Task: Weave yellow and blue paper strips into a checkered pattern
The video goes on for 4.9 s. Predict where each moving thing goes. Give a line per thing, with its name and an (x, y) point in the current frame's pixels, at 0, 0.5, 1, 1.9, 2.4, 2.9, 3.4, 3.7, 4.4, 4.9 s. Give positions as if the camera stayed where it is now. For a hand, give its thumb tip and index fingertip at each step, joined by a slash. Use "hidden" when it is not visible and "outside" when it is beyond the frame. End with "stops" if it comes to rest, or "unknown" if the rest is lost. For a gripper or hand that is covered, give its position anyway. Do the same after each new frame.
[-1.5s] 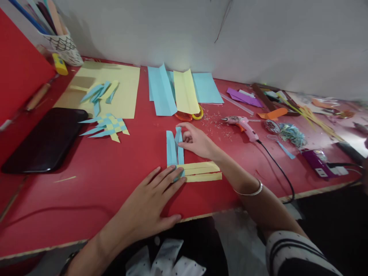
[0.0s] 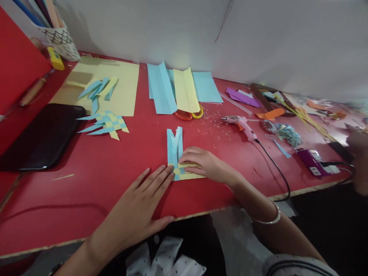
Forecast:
pink hot glue gun: (241, 123) (241, 123) (241, 123) (241, 123) (241, 123) (241, 123) (241, 123) (241, 123) (242, 122) (240, 147)
left hand: (174, 216)/(175, 178) (173, 216)/(180, 182) (172, 217)/(179, 181) (171, 214)/(177, 178) (173, 187)/(175, 177) (179, 186)/(176, 180) (186, 177)/(176, 179) (186, 173)/(176, 179) (171, 172)/(168, 182) (172, 171)/(168, 183)
right hand: (182, 169)/(179, 168) (184, 171)/(181, 165) (183, 180)/(177, 168) (183, 178)/(178, 168) (190, 178)/(185, 164) (203, 176)/(194, 170) (210, 168)/(203, 173) (204, 168)/(200, 178) (244, 130)/(242, 127) (234, 165)/(239, 150)

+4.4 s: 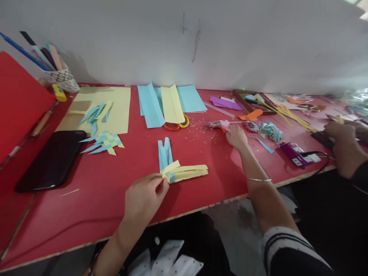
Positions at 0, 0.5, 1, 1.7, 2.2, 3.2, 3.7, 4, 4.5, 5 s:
pink hot glue gun: (224, 126) (219, 149) (200, 165) (205, 165) (214, 165) (245, 154) (227, 134) stops
right hand: (227, 133)/(226, 130) (217, 165)/(220, 152) (201, 177)/(203, 164) (211, 175)/(208, 167) (221, 174)/(217, 166) (241, 165)/(246, 157) (211, 140)/(211, 133) (168, 173)/(165, 161) (203, 169)/(197, 171) (208, 172)/(201, 170)

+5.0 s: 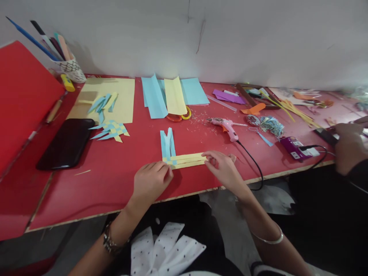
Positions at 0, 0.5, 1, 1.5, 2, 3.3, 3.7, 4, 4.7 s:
yellow and blue woven paper strips (L-shaped): (176, 157) (176, 157) (176, 157) (176, 157) (176, 157) (174, 156) (160, 145) (161, 144) (158, 142)
pink hot glue gun: (227, 126) (227, 126) (227, 126) (227, 126) (227, 126) (227, 126) (226, 125) (228, 121) (232, 113)
left hand: (168, 166)/(166, 171) (168, 166)/(167, 171) (168, 166)/(167, 171) (167, 167)/(168, 169) (167, 167)/(168, 170) (168, 191)/(173, 167) (151, 160)/(156, 148) (163, 148)/(165, 144) (154, 135)/(156, 143)
right hand: (208, 160)/(201, 158) (209, 159)/(201, 156) (211, 158)/(203, 158) (185, 173)/(180, 167) (185, 176)/(182, 167) (215, 159)/(212, 151) (224, 133)/(227, 131) unknown

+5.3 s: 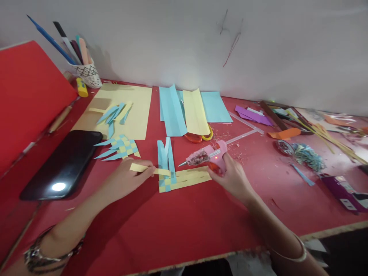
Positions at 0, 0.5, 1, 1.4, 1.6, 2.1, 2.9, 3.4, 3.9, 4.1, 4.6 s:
pink hot glue gun: (212, 156) (202, 162) (205, 160) (210, 159) (215, 156) (224, 154) (234, 153) (237, 153) (243, 150) (245, 152) (245, 152)
right hand: (210, 167)/(222, 167) (207, 172)/(214, 172) (213, 171)/(217, 172) (219, 169)/(222, 170) (224, 169)/(228, 168) (232, 168)/(234, 167) (245, 169)/(243, 166) (247, 167)/(249, 166) (245, 150)/(246, 153) (209, 166)/(205, 154) (201, 161)/(198, 160)

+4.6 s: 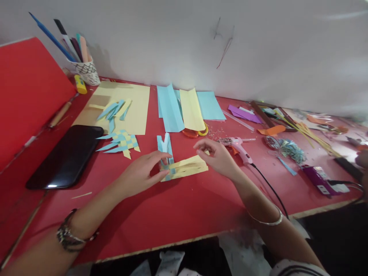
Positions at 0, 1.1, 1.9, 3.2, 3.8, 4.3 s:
left hand: (168, 169)/(171, 161) (166, 174)/(177, 174) (167, 173)/(176, 170) (168, 175)/(163, 173) (167, 175)/(161, 173) (167, 175)/(159, 175)
right hand: (198, 152)/(195, 151) (203, 160)/(201, 162) (202, 160)/(202, 161) (181, 172)/(182, 168) (188, 169)/(189, 171) (201, 155)/(206, 166)

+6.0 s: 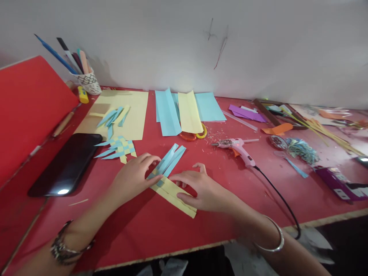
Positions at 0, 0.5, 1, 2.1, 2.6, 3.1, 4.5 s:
yellow and blue woven paper strips (L-shaped): (168, 179) (170, 184) (172, 185) stops
pink hot glue gun: (237, 147) (237, 147) (237, 147) (237, 147) (238, 145) (233, 132) (187, 159)
left hand: (163, 173)/(158, 164) (162, 180)/(168, 173) (165, 181)/(170, 171) (165, 181)/(172, 183) (162, 183)/(157, 189) (158, 183)/(159, 189) (154, 188)/(157, 193)
right hand: (179, 194)/(168, 184) (216, 147)/(210, 151) (185, 161)/(182, 153) (190, 163)/(183, 160) (236, 148)/(242, 156) (229, 144)/(231, 140) (195, 166)/(194, 162)

